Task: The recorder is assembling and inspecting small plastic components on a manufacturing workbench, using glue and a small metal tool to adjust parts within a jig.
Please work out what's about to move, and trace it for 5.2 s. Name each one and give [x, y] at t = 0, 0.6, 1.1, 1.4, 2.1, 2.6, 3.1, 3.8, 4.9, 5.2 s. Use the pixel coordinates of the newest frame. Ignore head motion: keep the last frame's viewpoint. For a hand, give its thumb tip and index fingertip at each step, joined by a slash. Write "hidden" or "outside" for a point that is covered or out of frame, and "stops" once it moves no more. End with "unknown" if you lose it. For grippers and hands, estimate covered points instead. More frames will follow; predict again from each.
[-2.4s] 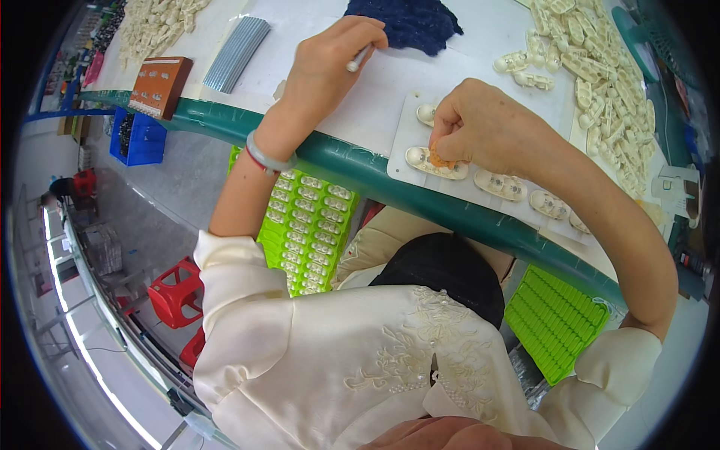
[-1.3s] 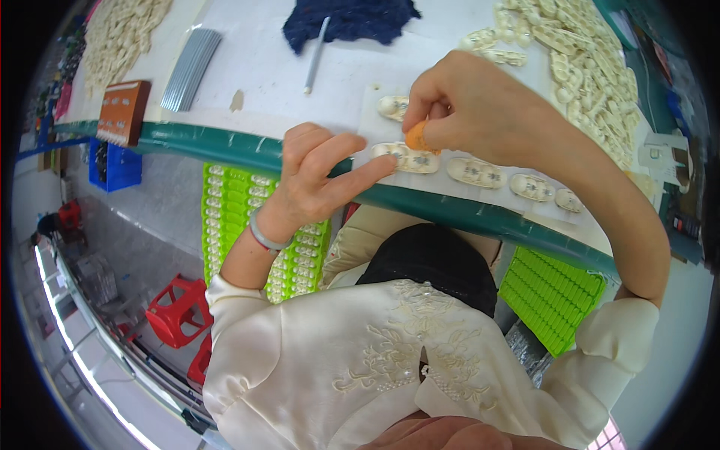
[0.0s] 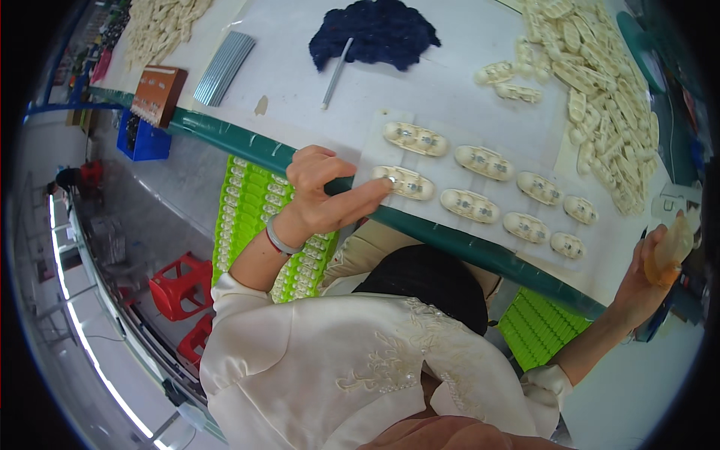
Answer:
amber glue bottle: [672, 247] [607, 184] [488, 196] [479, 192] [481, 190] [481, 190] [481, 191] [549, 209] [648, 263] [638, 265]
left hand: [372, 188]/[385, 183] [378, 192]/[390, 197] [380, 192]/[389, 197] [375, 197]/[389, 199] [377, 196]/[391, 195] [379, 194]/[391, 195] [379, 197]/[392, 195] [374, 195]/[391, 194] [343, 163]/[317, 118] [359, 166]/[350, 116]
right hand: [674, 264]/[671, 219] [638, 205]/[600, 150] [460, 196]/[473, 160] [448, 191]/[467, 162] [450, 185]/[464, 163] [454, 184]/[463, 163] [454, 185]/[464, 164] [546, 195]/[563, 159] [651, 260]/[663, 253] [640, 269]/[644, 254]

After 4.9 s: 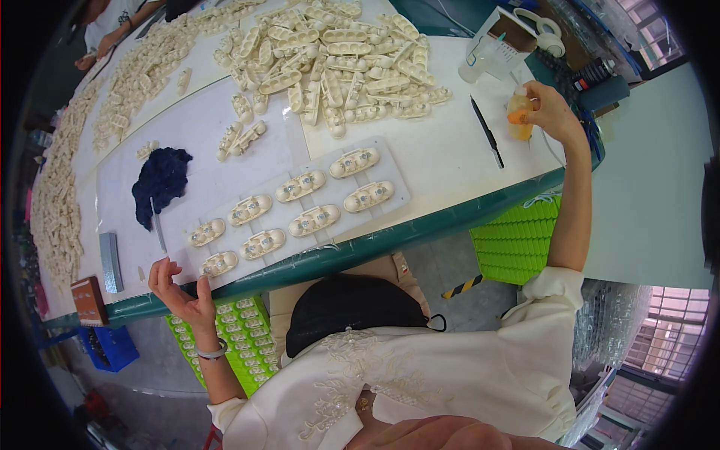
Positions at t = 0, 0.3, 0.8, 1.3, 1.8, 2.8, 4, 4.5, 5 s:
cream plastic shell: [218, 264] [218, 264] [218, 264] [218, 264] [218, 264] [218, 264] [221, 389] [255, 386] [253, 379]
cream plastic shell: [206, 233] [206, 233] [206, 233] [181, 213] [242, 398] hidden hidden hidden hidden
cream plastic shell: [368, 196] [368, 196] [368, 196] [413, 187] [242, 347] hidden [230, 353] stops
cream plastic shell: [314, 219] [314, 219] [314, 219] [314, 219] [314, 219] [314, 219] [233, 349] [237, 358] [237, 358]
left hand: [199, 276]/[164, 259] [207, 270]/[177, 245] [201, 250]/[189, 222] [182, 230]/[169, 205] [250, 404]/[248, 401] [250, 381]/[241, 389] [229, 393]/[226, 388] [258, 381]/[255, 388] [259, 371]/[252, 384]
right hand: [520, 111]/[525, 93] [523, 128]/[516, 113] [414, 193]/[404, 160] [439, 184]/[434, 159] [248, 343]/[239, 332] [273, 311]/[260, 302] [240, 354]/[233, 343] [241, 355]/[232, 342] [276, 306]/[271, 305]

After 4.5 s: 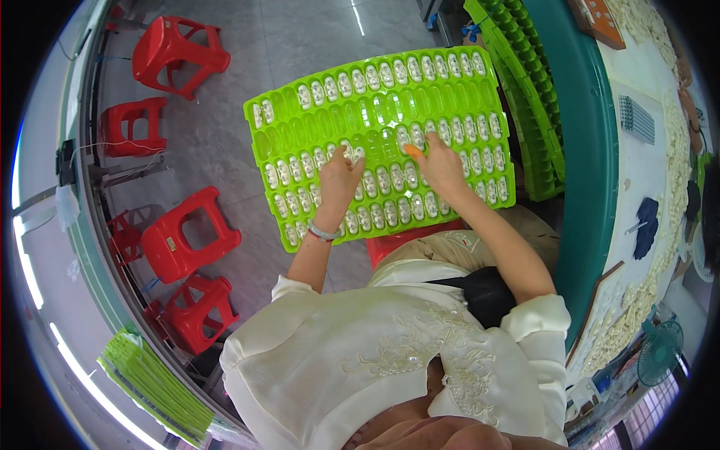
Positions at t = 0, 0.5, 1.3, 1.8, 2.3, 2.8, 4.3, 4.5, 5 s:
cream plastic shell: hidden hidden [601, 306] [626, 213] [357, 158] [374, 147] hidden hidden hidden
cream plastic shell: hidden hidden [581, 345] [558, 325] [391, 146] [387, 141] hidden hidden hidden
cream plastic shell: [596, 326] [596, 326] [596, 326] [596, 326] hidden hidden [623, 329] [541, 114] [307, 181]
cream plastic shell: [599, 336] [599, 336] [599, 336] [599, 336] hidden hidden hidden [551, 307] [485, 96]
left hand: [363, 161]/[344, 148] [368, 155]/[344, 139] [597, 307]/[608, 303] [612, 222]/[628, 203] [357, 168]/[346, 158] [386, 159]/[366, 150] [613, 326]/[626, 317] [542, 141]/[549, 112] [308, 184]/[305, 181]
right hand: [414, 152]/[431, 141] [517, 266]/[516, 257] [570, 356]/[584, 347] [551, 330]/[568, 322] [389, 159]/[403, 153] [440, 189]/[452, 181] [595, 364]/[606, 358] [524, 306]/[543, 291] [480, 105]/[492, 101]

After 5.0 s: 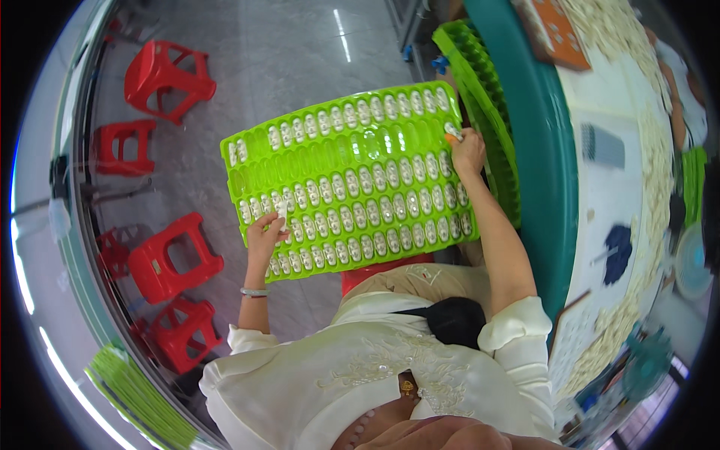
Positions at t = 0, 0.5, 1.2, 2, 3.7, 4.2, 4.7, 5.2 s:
cream plastic shell: [281, 214] [244, 185] [246, 180] [248, 174] hidden hidden hidden hidden
cream plastic shell: [639, 248] [639, 248] [639, 248] [639, 248] [639, 248] [621, 280] [604, 305] [592, 342]
cream plastic shell: hidden hidden hidden hidden hidden [595, 323] [586, 339] [568, 361]
left hand: [281, 217]/[279, 214] [245, 191]/[237, 192] [304, 117]/[299, 109] [240, 149]/[230, 149] [589, 315]/[611, 309] [621, 228]/[626, 212] [603, 298]/[612, 295] [585, 329]/[597, 331]
right hand: [451, 139]/[463, 135] [462, 178]/[462, 173] [489, 313]/[492, 301] [501, 302]/[500, 295] [556, 389]/[582, 383] [590, 336]/[609, 326] [578, 344]/[588, 334] [560, 364]/[570, 357]

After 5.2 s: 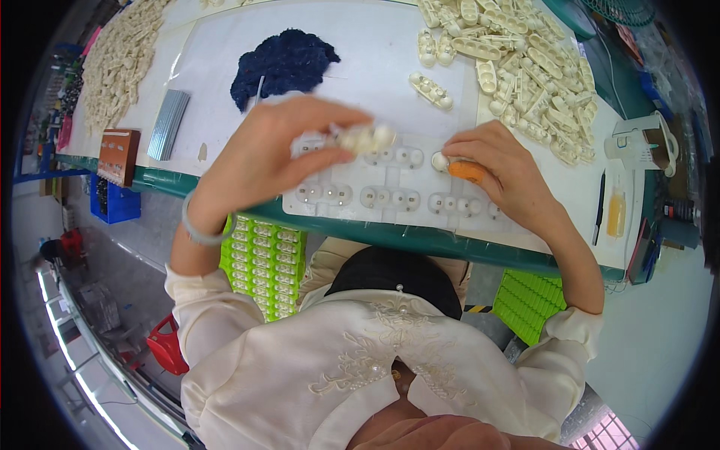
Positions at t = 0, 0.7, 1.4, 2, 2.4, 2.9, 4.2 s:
cream plastic shell: [366, 138] [323, 196] stops
cream plastic shell: [430, 90] [383, 198] [390, 202] stops
heap of cream plastic shells: outside outside outside outside outside outside [421, 62]
left hand: [340, 152]/[360, 117] [348, 78]/[355, 44] [390, 100]/[404, 67] outside outside outside outside
right hand: [458, 176]/[451, 153] [408, 224]/[399, 193] [465, 80]/[467, 63] [530, 58]/[530, 48] outside outside outside

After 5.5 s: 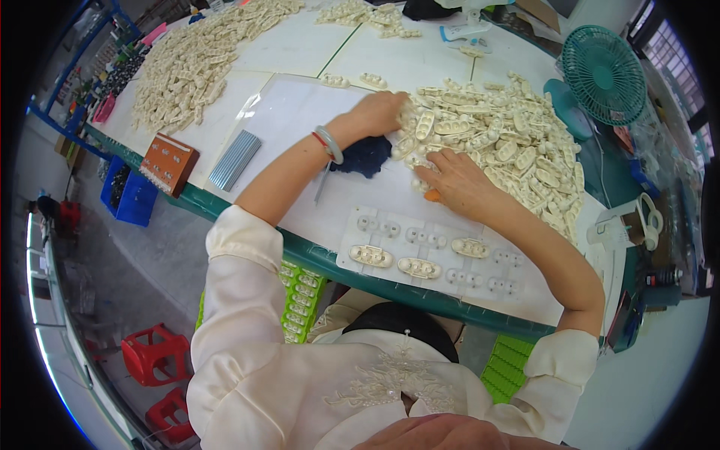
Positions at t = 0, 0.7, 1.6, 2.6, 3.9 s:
heap of cream plastic shells: [456, 129] [484, 154] stops
cream plastic shell: hidden [471, 220] [510, 259] stops
cream plastic shell: hidden hidden [476, 220] [506, 243] [428, 237]
cream plastic shell: hidden hidden hidden [428, 184] [396, 172]
left hand: [402, 128]/[407, 102] [384, 101]/[380, 77] [405, 191]/[424, 173] [414, 188]/[419, 176] [404, 187]/[410, 169]
right hand: [431, 199]/[427, 175] [458, 204]/[462, 196] [513, 267]/[516, 247] [509, 260]/[513, 240] [475, 292]/[482, 274]

